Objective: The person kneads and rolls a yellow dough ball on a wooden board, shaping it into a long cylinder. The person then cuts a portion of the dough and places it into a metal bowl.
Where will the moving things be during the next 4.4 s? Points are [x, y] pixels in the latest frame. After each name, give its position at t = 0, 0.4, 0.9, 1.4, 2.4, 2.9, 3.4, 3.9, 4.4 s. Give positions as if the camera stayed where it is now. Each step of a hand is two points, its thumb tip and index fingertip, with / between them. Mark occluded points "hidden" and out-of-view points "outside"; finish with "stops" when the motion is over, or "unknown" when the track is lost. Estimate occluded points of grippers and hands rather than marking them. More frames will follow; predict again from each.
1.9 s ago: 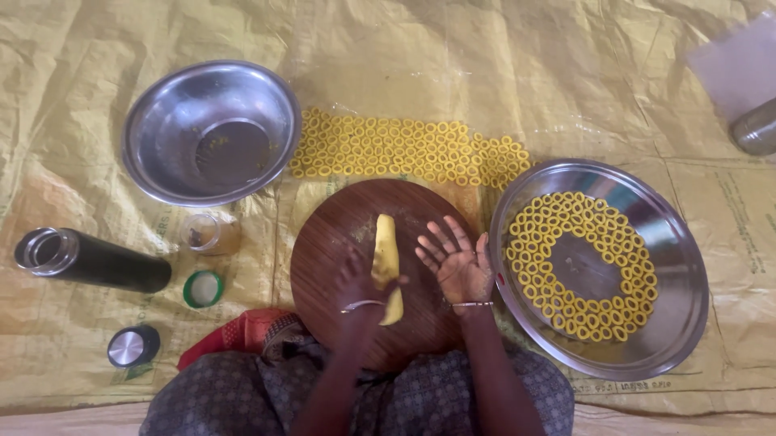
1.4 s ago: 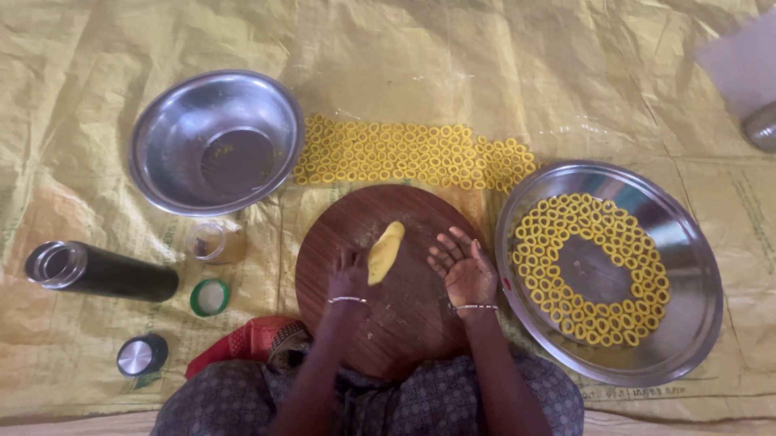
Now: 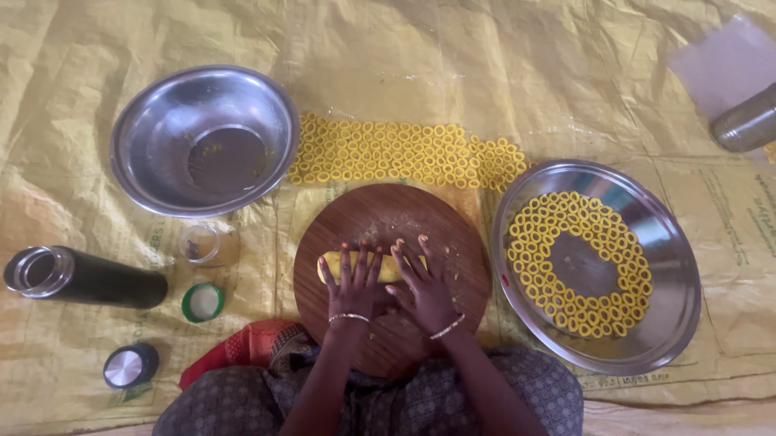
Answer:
small yellow dough piece: hidden hidden hidden hidden hidden [440, 282] [434, 241] stops
left hand: [387, 302]/[379, 249] [388, 299]/[383, 248] [396, 306]/[382, 250] [393, 304]/[384, 250] [393, 301]/[384, 250] [394, 307]/[382, 248] [395, 296]/[360, 238] [359, 259]/[334, 230] [374, 268]/[327, 249]
right hand: [387, 290]/[395, 248] [386, 296]/[395, 254] [390, 299]/[400, 253] [391, 301]/[400, 271] [388, 298]/[401, 274] [430, 280]/[439, 277] [432, 272]/[431, 242] [445, 260]/[439, 248] [444, 258]/[438, 242]

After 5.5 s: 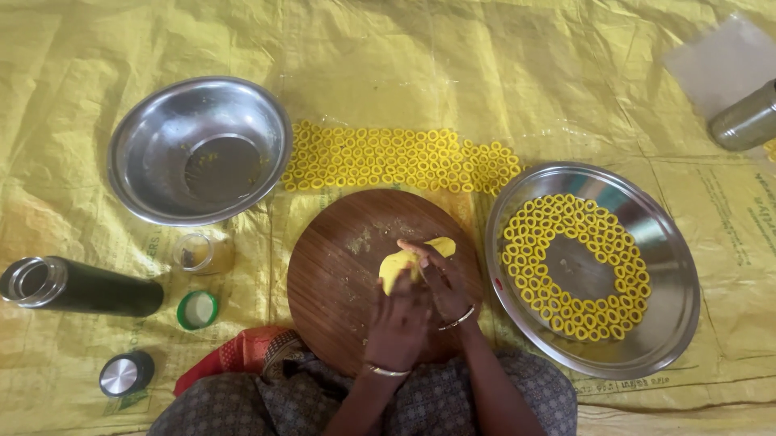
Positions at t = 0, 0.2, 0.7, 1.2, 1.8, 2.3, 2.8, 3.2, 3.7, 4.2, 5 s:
large yellow dough lump: [399, 269] [396, 273] [380, 274] [382, 282] [382, 274] [383, 267] [367, 285] [375, 298] [384, 312] [365, 278] [370, 304]
left hand: [428, 309]/[421, 287] [363, 301]/[346, 272] [371, 328]/[329, 268] [372, 327]/[330, 267] [375, 325]/[332, 268] [370, 327]/[329, 268] stops
right hand: [422, 259]/[404, 245] [410, 266]/[398, 249] [380, 292]/[379, 262] [397, 287]/[392, 259] [357, 279]/[367, 268] [381, 240]/[379, 242] [375, 286]/[372, 262] [351, 296]/[353, 283] [377, 334]/[373, 294] [359, 309]/[364, 262] [367, 324]/[361, 294]

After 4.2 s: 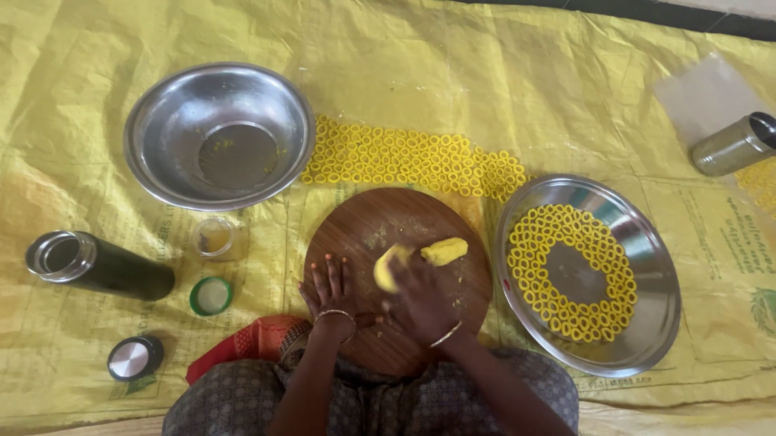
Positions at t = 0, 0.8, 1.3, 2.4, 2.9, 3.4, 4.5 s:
large yellow dough lump: [390, 269] [389, 294] [394, 306] [398, 265] [403, 301] [399, 310] [393, 284]
right hand: [383, 299]/[390, 253] [386, 314]/[381, 284] [377, 317]/[382, 287] [393, 236]/[398, 217] [410, 320]/[404, 292] [385, 325]/[390, 293] [380, 301]/[383, 273]

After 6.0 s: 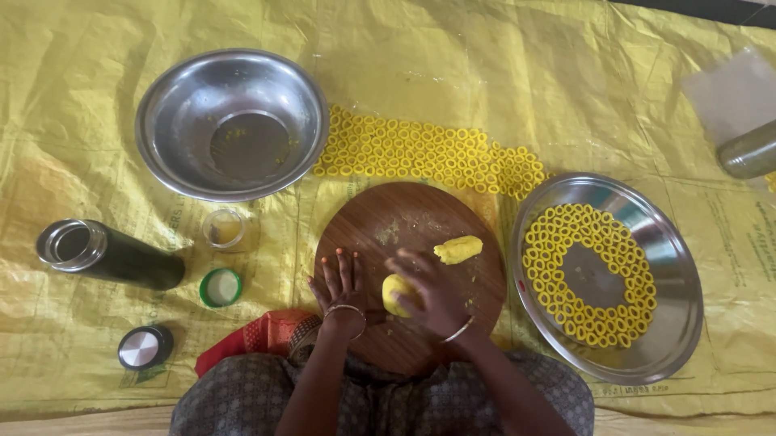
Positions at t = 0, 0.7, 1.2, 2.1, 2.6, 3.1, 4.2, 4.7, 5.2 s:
large yellow dough lump: [399, 293] [388, 279] [386, 274] [264, 156] [221, 129] stops
small yellow dough piece: [458, 249] [458, 249] [458, 249] [458, 249] [458, 249] [468, 295] [456, 294] [414, 312] [442, 294]
green plastic jar lid: [221, 287] [221, 287] [221, 287] [221, 287] [221, 287] [221, 287] [214, 300] [340, 264] [457, 276]
left hand: [385, 319]/[353, 254] [394, 320]/[355, 257] [396, 315]/[356, 257] [391, 315]/[360, 253] [394, 316]/[358, 254] [396, 316]/[360, 255] [227, 320]/[212, 302] [331, 278]/[329, 276] [431, 300]/[439, 283]
right hand: [392, 297]/[390, 267] [379, 300]/[384, 262] [371, 286]/[379, 261] [297, 136]/[300, 142] [423, 212]/[435, 185] [451, 315]/[450, 284] [446, 300]/[451, 268] [400, 332]/[407, 291] [447, 278]/[449, 264]

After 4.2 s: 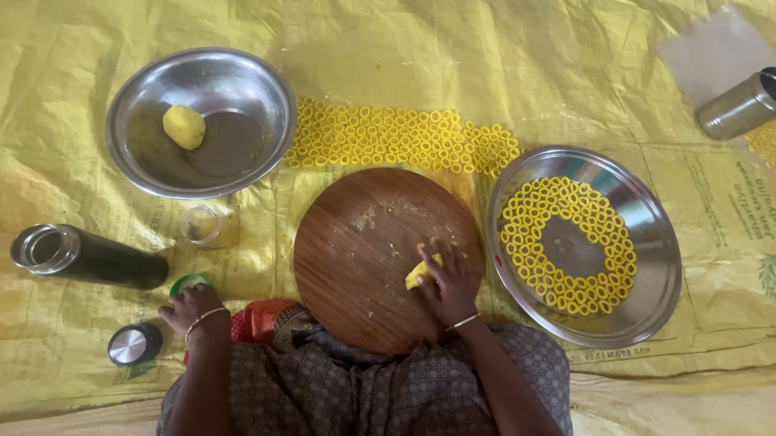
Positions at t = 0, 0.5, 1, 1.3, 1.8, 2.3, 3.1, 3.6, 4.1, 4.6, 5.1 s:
small yellow dough piece: [423, 271] [381, 290] [410, 272] [384, 274] [342, 251] [332, 257] stops
green plastic jar lid: [190, 288] [301, 245] [420, 253] [473, 235] [460, 244] [403, 272] [416, 260] [405, 278] [407, 280] [422, 282] [417, 274]
left hand: [210, 310]/[195, 293] [303, 263]/[301, 261] [403, 279]/[409, 262] [382, 288]/[384, 257] [364, 269]/[330, 229] [368, 306]/[307, 259] [368, 311]/[310, 258] [368, 314]/[311, 256] [365, 312]/[313, 260] stops
right hand: [418, 279]/[422, 248] [373, 311]/[377, 271] [419, 258]/[423, 245] [471, 240]/[482, 224] [466, 252]/[464, 240] [413, 282]/[410, 268] [425, 268]/[419, 251] [419, 290]/[411, 269] [426, 281]/[416, 268] [434, 283]/[428, 272] [432, 276]/[426, 264]

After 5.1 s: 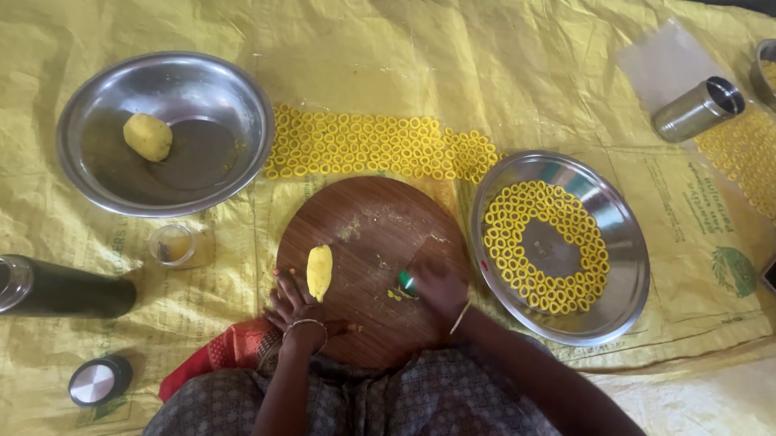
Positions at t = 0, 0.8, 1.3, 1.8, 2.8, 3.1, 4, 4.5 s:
green plastic jar lid: [407, 282] [413, 258] [413, 259] [428, 251] [410, 267] [426, 234] [427, 218] [415, 246]
right hand: [420, 281]/[413, 269] [422, 264]/[414, 248] [424, 263]/[418, 249] [438, 263]/[431, 244] [427, 270]/[418, 254] [442, 247]/[435, 226] [437, 229]/[432, 210] [424, 253]/[415, 238]

